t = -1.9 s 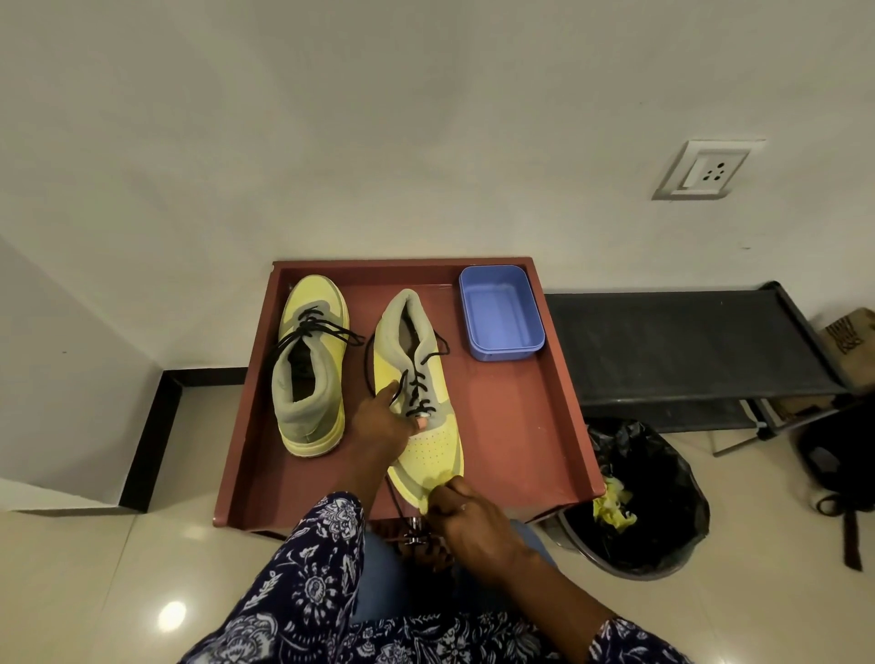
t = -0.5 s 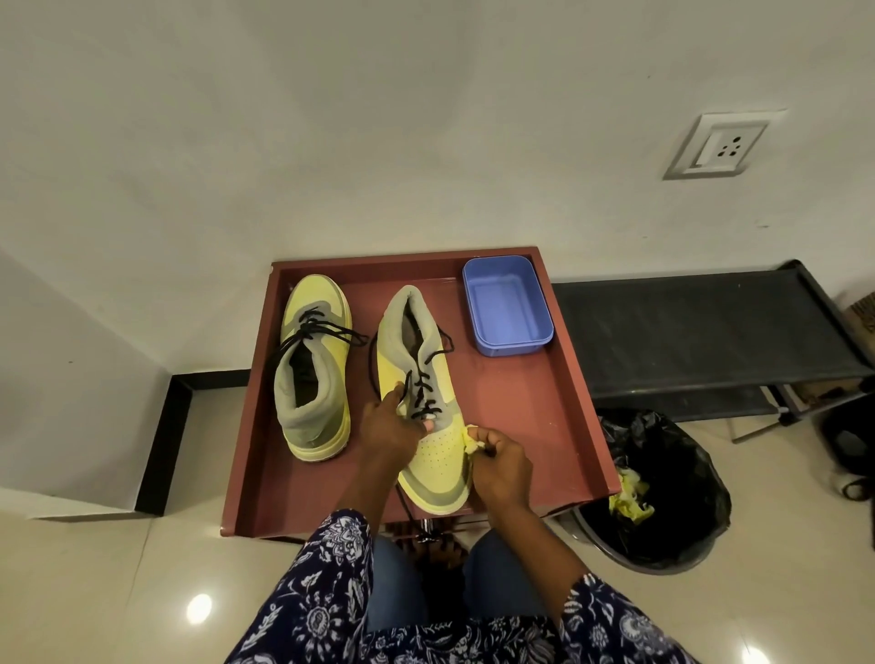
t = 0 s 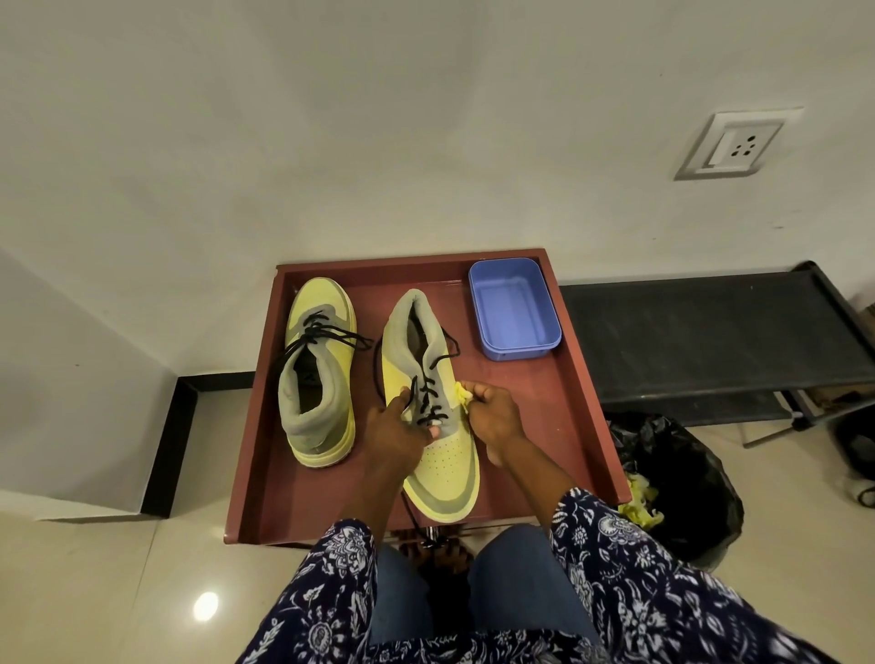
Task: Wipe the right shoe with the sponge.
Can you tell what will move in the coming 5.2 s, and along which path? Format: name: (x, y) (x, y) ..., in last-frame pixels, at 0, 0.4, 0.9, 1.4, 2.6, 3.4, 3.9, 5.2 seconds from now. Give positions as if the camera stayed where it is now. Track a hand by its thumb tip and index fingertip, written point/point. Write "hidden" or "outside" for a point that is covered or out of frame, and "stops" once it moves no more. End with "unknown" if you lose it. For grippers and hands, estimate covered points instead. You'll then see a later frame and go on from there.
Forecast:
yellow and grey sneaker with black laces: (428, 403) (426, 403) (429, 402) (429, 402) (430, 404) (426, 402) (400, 419) (402, 428)
small crumpled yellow sponge wipe: (463, 396) (474, 437) (465, 406) (449, 361) (462, 393) (466, 403) (433, 441) (436, 445)
left hand: (437, 424)/(403, 386) (439, 426)/(404, 387) (437, 427)/(406, 390) (436, 426)/(405, 388) (439, 427)/(410, 391) (431, 427)/(406, 388) (417, 427)/(393, 404) (407, 441)/(392, 406)
right hand: (467, 409)/(453, 388) (477, 455)/(468, 429) (467, 415)/(462, 397) (458, 378)/(445, 363) (465, 397)/(451, 389) (468, 410)/(453, 395) (435, 450)/(421, 432) (432, 456)/(432, 439)

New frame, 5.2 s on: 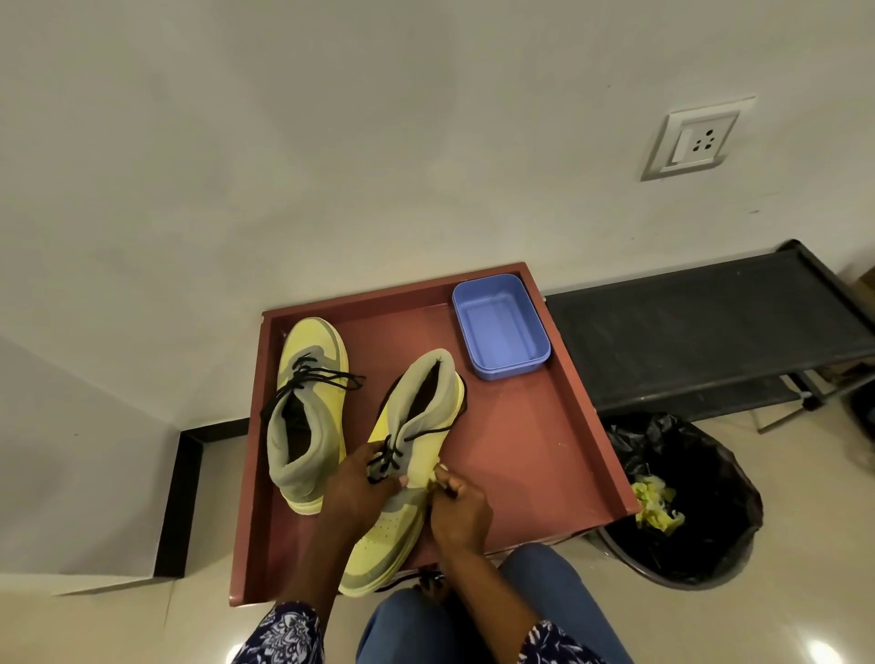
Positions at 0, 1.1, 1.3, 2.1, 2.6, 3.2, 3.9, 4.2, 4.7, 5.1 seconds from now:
small crumpled yellow sponge wipe: (437, 475) (452, 426) (442, 447) (454, 405) (455, 401) (460, 380) (449, 425) (457, 382) (447, 436) (453, 446)
left hand: (406, 476)/(389, 441) (405, 473)/(391, 443) (406, 473)/(391, 441) (404, 476)/(393, 445) (408, 476)/(394, 443) (405, 477)/(393, 442) (404, 475)/(391, 440) (405, 474)/(390, 439) (405, 477)/(377, 422) (417, 434)/(407, 407)
right hand: (435, 488)/(434, 470) (446, 440)/(451, 414) (439, 459)/(444, 438) (453, 423)/(452, 393) (457, 411)/(454, 391) (465, 394)/(451, 379) (452, 428)/(450, 412) (464, 393)/(456, 374) (447, 448)/(437, 431) (458, 455)/(447, 434)

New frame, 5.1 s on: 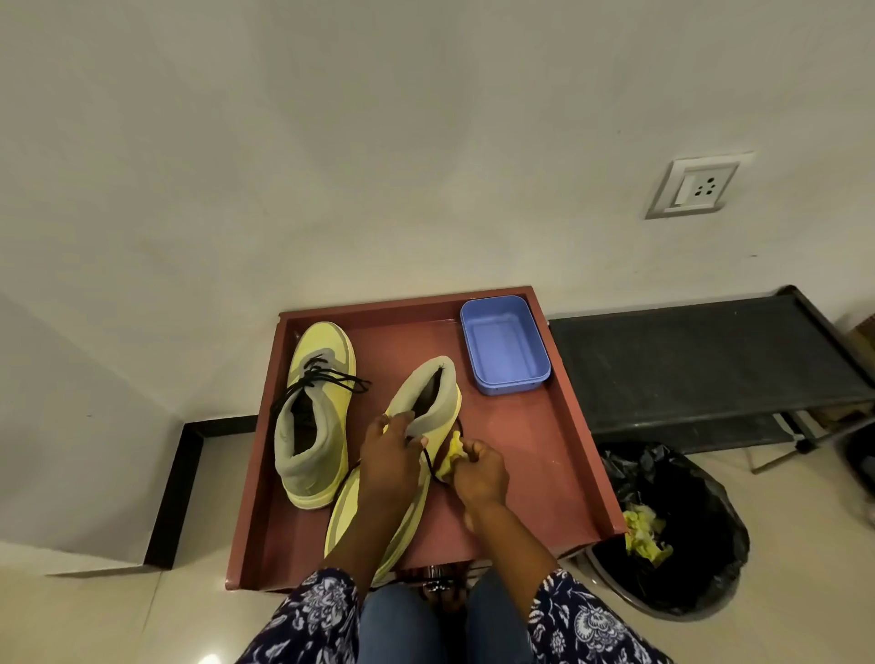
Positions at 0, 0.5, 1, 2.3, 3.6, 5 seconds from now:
yellow and grey sneaker with black laces: (396, 463) (408, 478) (422, 490) stops
small crumpled yellow sponge wipe: (451, 455) (501, 459) (525, 450) (519, 456) (524, 450) (511, 463)
left hand: (418, 438)/(411, 412) (427, 456)/(434, 448) (470, 475)/(470, 458) (462, 470)/(468, 455) (455, 475)/(471, 453) (457, 475)/(466, 463)
right hand: (455, 463)/(446, 443) (509, 467)/(503, 450) (521, 456)/(517, 441) (520, 457)/(516, 439) (521, 455)/(516, 439) (510, 470)/(512, 443)

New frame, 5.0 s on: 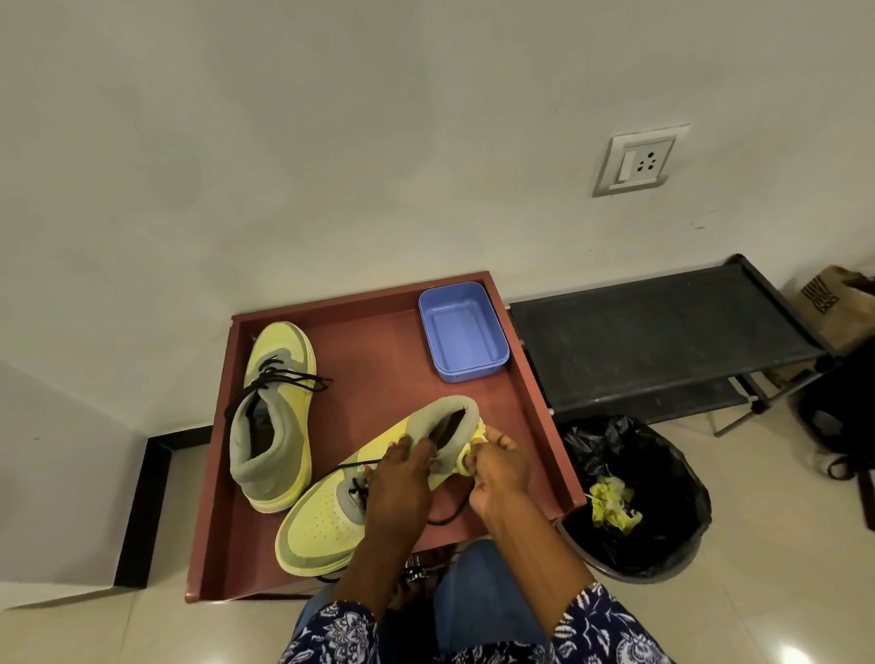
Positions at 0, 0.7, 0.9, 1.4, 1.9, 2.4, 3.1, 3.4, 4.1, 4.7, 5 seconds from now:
yellow and grey sneaker with black laces: (379, 485) (377, 484) (377, 484) (377, 484) (377, 485) (416, 468) (426, 430) (404, 420) (383, 420) (380, 413) (379, 410)
small crumpled yellow sponge wipe: (472, 448) (481, 415) (479, 413) (473, 446) (479, 461) (533, 449) (516, 483) (461, 496) (442, 497) (416, 492) (415, 482)
left hand: (418, 465)/(428, 451) (417, 469)/(426, 456) (417, 469)/(425, 458) (415, 462)/(425, 446) (418, 463)/(424, 440) (436, 447)/(445, 435) (405, 417)/(419, 423) (386, 427)/(399, 429) (387, 455)/(395, 447) (403, 469)/(398, 468) (407, 462)/(407, 453)
right hand: (471, 455)/(473, 429) (485, 423)/(473, 405) (477, 423)/(467, 411) (471, 450)/(466, 435) (487, 468)/(479, 451) (539, 449)/(536, 437) (529, 473)/(524, 462) (473, 485)/(465, 481) (424, 507)/(440, 487) (409, 491)/(416, 497) (389, 480)/(399, 490)

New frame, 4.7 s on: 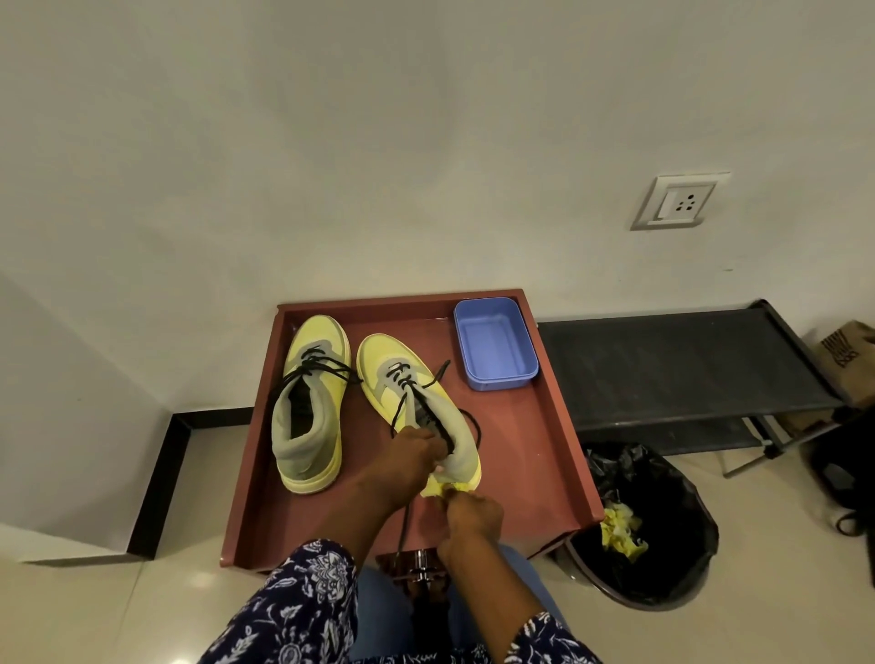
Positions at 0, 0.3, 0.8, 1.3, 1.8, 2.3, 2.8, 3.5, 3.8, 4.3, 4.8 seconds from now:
small crumpled yellow sponge wipe: (442, 489) (441, 479) (446, 490) (448, 485) (481, 448) (455, 489) (479, 443) (446, 491) (454, 438) (445, 454) (446, 447)
left hand: (434, 465)/(429, 463) (438, 458)/(437, 450) (434, 453)/(441, 444) (435, 454)/(439, 446) (432, 453)/(441, 447) (437, 466)/(436, 459) (435, 463)/(436, 454) (430, 482)/(425, 477) (425, 486)/(428, 475) (419, 483)/(421, 470) (418, 477)/(423, 472)
right hand: (435, 488)/(442, 493) (417, 475)/(425, 485) (441, 492)/(442, 494) (438, 488)/(442, 491) (480, 460)/(476, 443) (447, 490)/(463, 487) (476, 456)/(471, 436) (455, 496)/(450, 470) (463, 443)/(453, 425) (455, 468)/(445, 445) (454, 457)/(449, 438)

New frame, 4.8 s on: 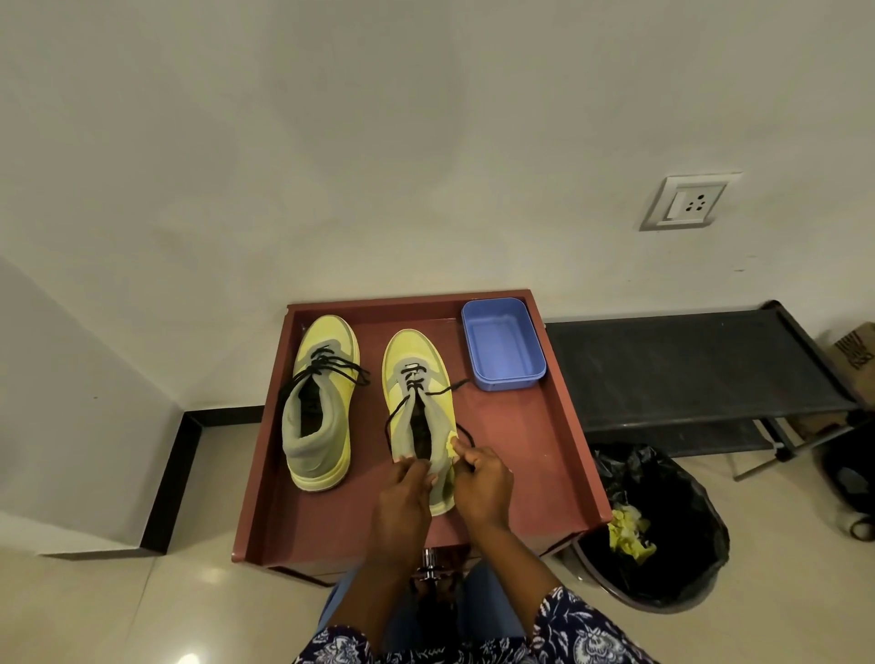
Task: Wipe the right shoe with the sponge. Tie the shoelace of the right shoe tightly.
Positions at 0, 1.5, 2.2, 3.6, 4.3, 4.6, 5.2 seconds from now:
small crumpled yellow sponge wipe: (454, 446) (485, 468) (550, 483) (733, 504) (664, 543) hidden hidden
left hand: (426, 476)/(431, 471) (463, 471)/(466, 457) (537, 493)/(555, 487) (712, 537)/(723, 503) (620, 523)/(621, 492) (567, 500)/(581, 475) (447, 464)/(459, 449)
right hand: (462, 456)/(457, 437) (492, 467)/(483, 456) (554, 491)/(545, 478) (739, 532)/(745, 500) (697, 507)/(697, 492) (586, 494)/(578, 479) (460, 454)/(446, 450)

